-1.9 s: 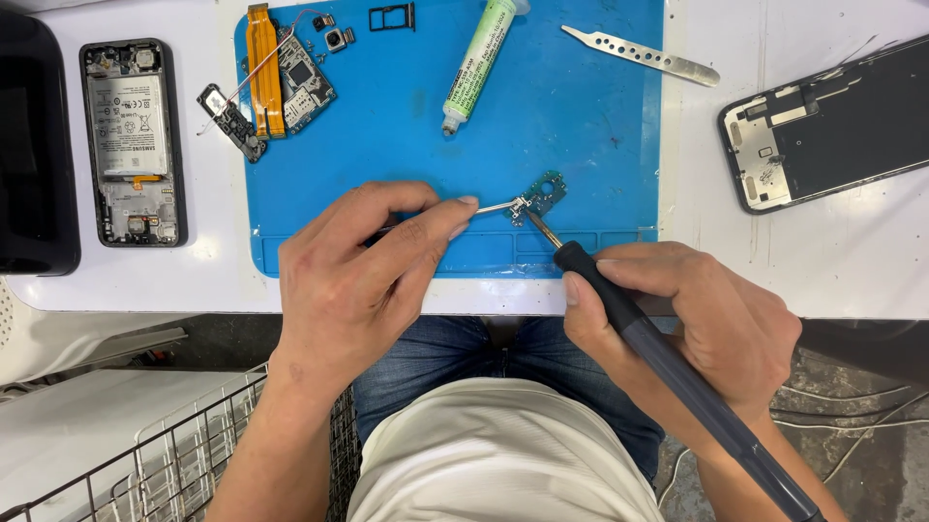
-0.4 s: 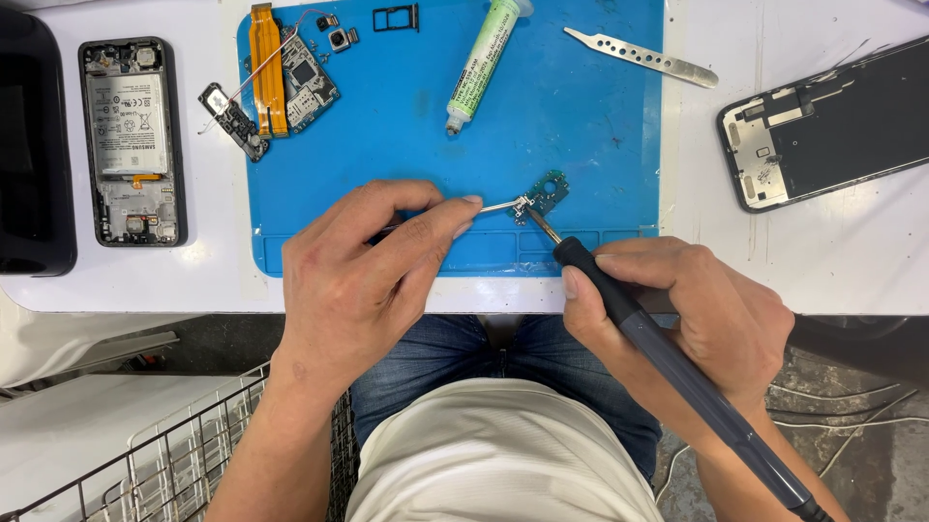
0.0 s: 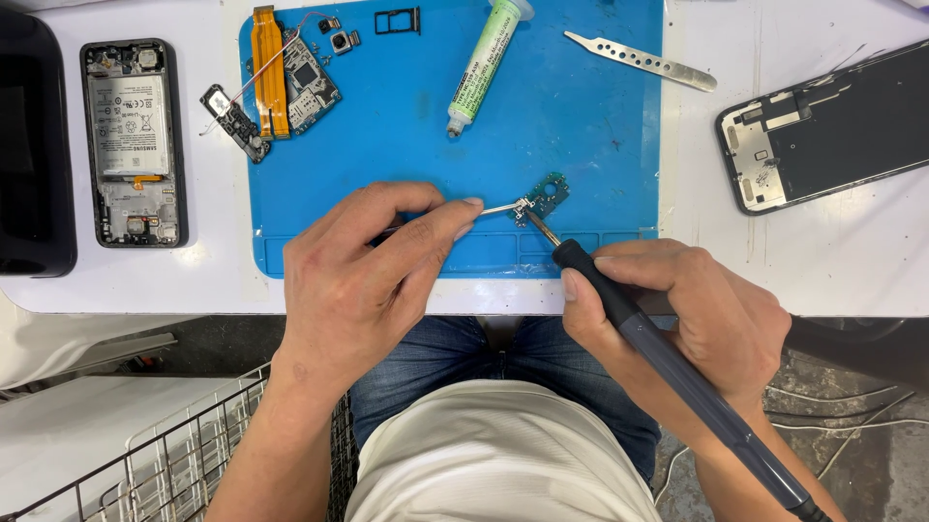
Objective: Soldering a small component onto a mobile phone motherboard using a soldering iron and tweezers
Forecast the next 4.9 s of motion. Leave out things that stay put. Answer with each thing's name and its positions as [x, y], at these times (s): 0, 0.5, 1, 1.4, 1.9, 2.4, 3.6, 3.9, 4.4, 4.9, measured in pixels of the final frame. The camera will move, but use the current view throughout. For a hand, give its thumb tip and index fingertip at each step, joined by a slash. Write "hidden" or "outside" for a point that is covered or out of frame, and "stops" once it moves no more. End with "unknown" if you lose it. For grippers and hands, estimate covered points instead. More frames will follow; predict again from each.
grey soldering iron: [672, 367] [671, 367] [670, 368] [745, 395] [804, 362] [802, 353] [798, 355] [686, 365] [680, 369] [665, 363]
right hand: [570, 279]/[606, 264] [568, 278]/[605, 267] [568, 280]/[604, 267] [660, 304]/[697, 287] [704, 253]/[738, 265] [701, 235]/[729, 254] [699, 259]/[713, 262] [601, 282]/[633, 274] [586, 269]/[616, 266] [573, 271]/[606, 268]

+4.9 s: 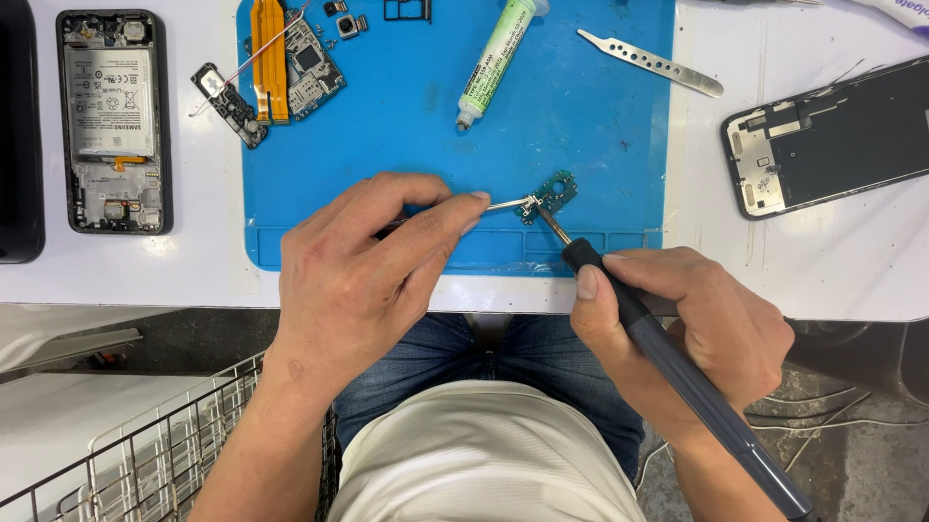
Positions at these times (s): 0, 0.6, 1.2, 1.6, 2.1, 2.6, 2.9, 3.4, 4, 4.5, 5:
grey soldering iron: [672, 365] [666, 367] [660, 368] [660, 367] [664, 369] [666, 370] [666, 370] [777, 383] [791, 357] stops
right hand: [582, 272]/[614, 270] [579, 269]/[610, 273] [577, 275]/[611, 278] [577, 274]/[609, 277] [581, 275]/[612, 275] [581, 274]/[613, 273] [578, 272]/[610, 274] [706, 289]/[737, 290] [713, 250]/[732, 266] [708, 242]/[728, 269] [704, 244]/[724, 262]

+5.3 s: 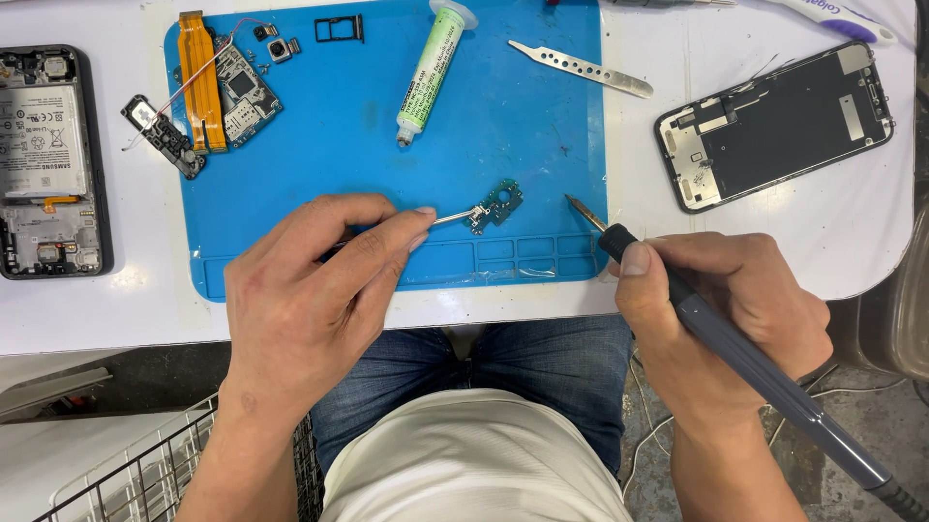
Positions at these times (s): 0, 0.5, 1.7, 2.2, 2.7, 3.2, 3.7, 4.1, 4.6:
grey soldering iron: [726, 342] [727, 364] [740, 328] [743, 326] [621, 370] [614, 364] stops
right hand: [641, 236]/[665, 254] [629, 262]/[650, 261] [656, 217]/[665, 241] [660, 226]/[667, 245] [545, 277]/[568, 291] [539, 271]/[558, 281] stops

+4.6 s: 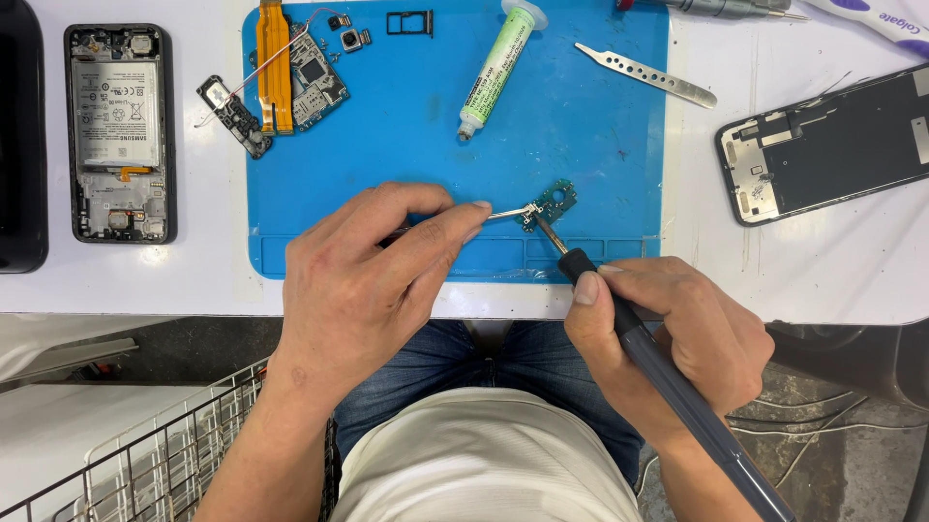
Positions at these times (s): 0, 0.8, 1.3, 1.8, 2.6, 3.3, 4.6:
grey soldering iron: [660, 373] [661, 373] [667, 375] [809, 376] [789, 356] [799, 361] [803, 355]
right hand: [587, 274]/[609, 287] [587, 273]/[605, 288] [591, 276]/[611, 285] [734, 258]/[745, 277] [708, 237]/[721, 266] [719, 252]/[725, 273] [721, 245]/[727, 260]

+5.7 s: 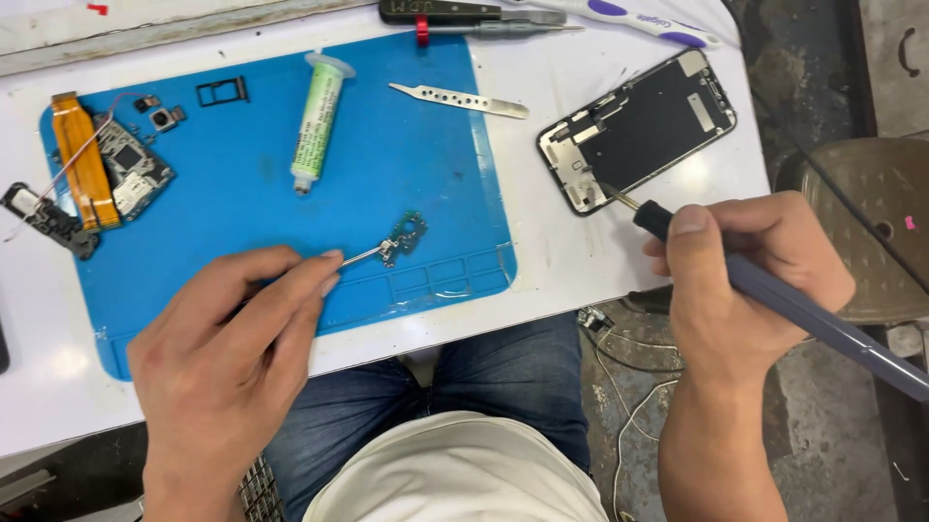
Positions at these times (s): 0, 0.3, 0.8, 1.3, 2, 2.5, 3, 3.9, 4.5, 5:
grey soldering iron: [769, 291] [763, 287] [760, 279] [762, 280] [763, 279] [762, 279] [761, 280] [652, 319] [626, 297] [619, 308]
left hand: [324, 285]/[332, 260] [325, 281]/[334, 259] [326, 279]/[333, 258] [325, 278]/[332, 259] [324, 278]/[333, 260] [325, 278]/[332, 259] [327, 280]/[332, 260] [314, 277]/[326, 259] [306, 272]/[319, 262] [305, 272]/[319, 261]
right hand: [699, 194]/[701, 227] [688, 191]/[690, 227] [685, 187]/[693, 225] [686, 190]/[694, 228] [687, 190]/[696, 226] [684, 192]/[693, 229] [687, 193]/[693, 227] [549, 237]/[569, 249] [525, 216]/[545, 239] [525, 231]/[546, 240]

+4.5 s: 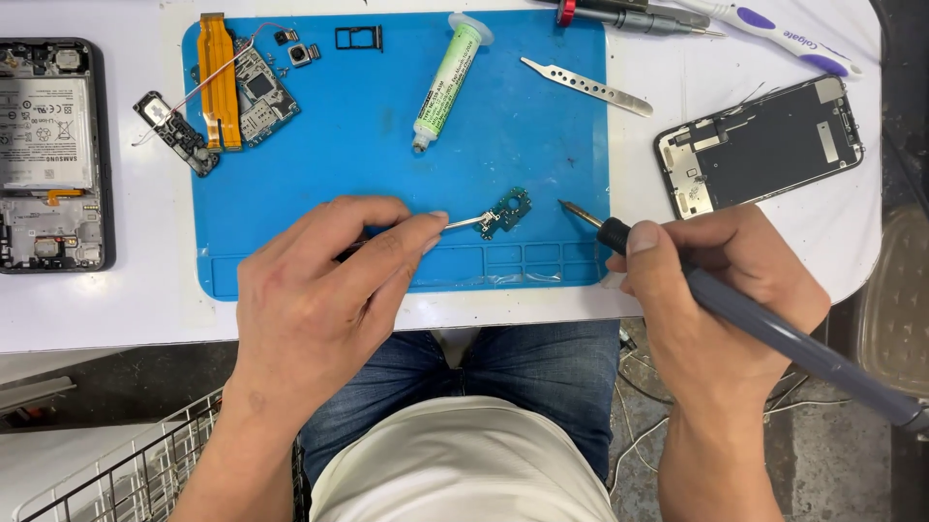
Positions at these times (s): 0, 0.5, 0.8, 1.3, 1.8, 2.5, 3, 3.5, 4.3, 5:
grey soldering iron: [740, 312] [727, 322] [728, 321] [752, 326] [770, 367] [688, 345] [668, 336] [666, 339] [654, 339] [654, 337]
left hand: [419, 229]/[437, 220] [418, 228]/[437, 219] [421, 228]/[438, 220] [416, 232]/[442, 214] [412, 263]/[447, 222] [413, 221]/[438, 220] [426, 220]/[442, 212] stops
right hand: [646, 213]/[656, 241] [639, 228]/[655, 241] [637, 225]/[650, 242] [660, 229]/[672, 238] [681, 276]/[674, 285] [584, 258]/[601, 260] [564, 252]/[584, 255] [569, 252]/[588, 256] [562, 256]/[578, 258] [560, 252]/[578, 257]

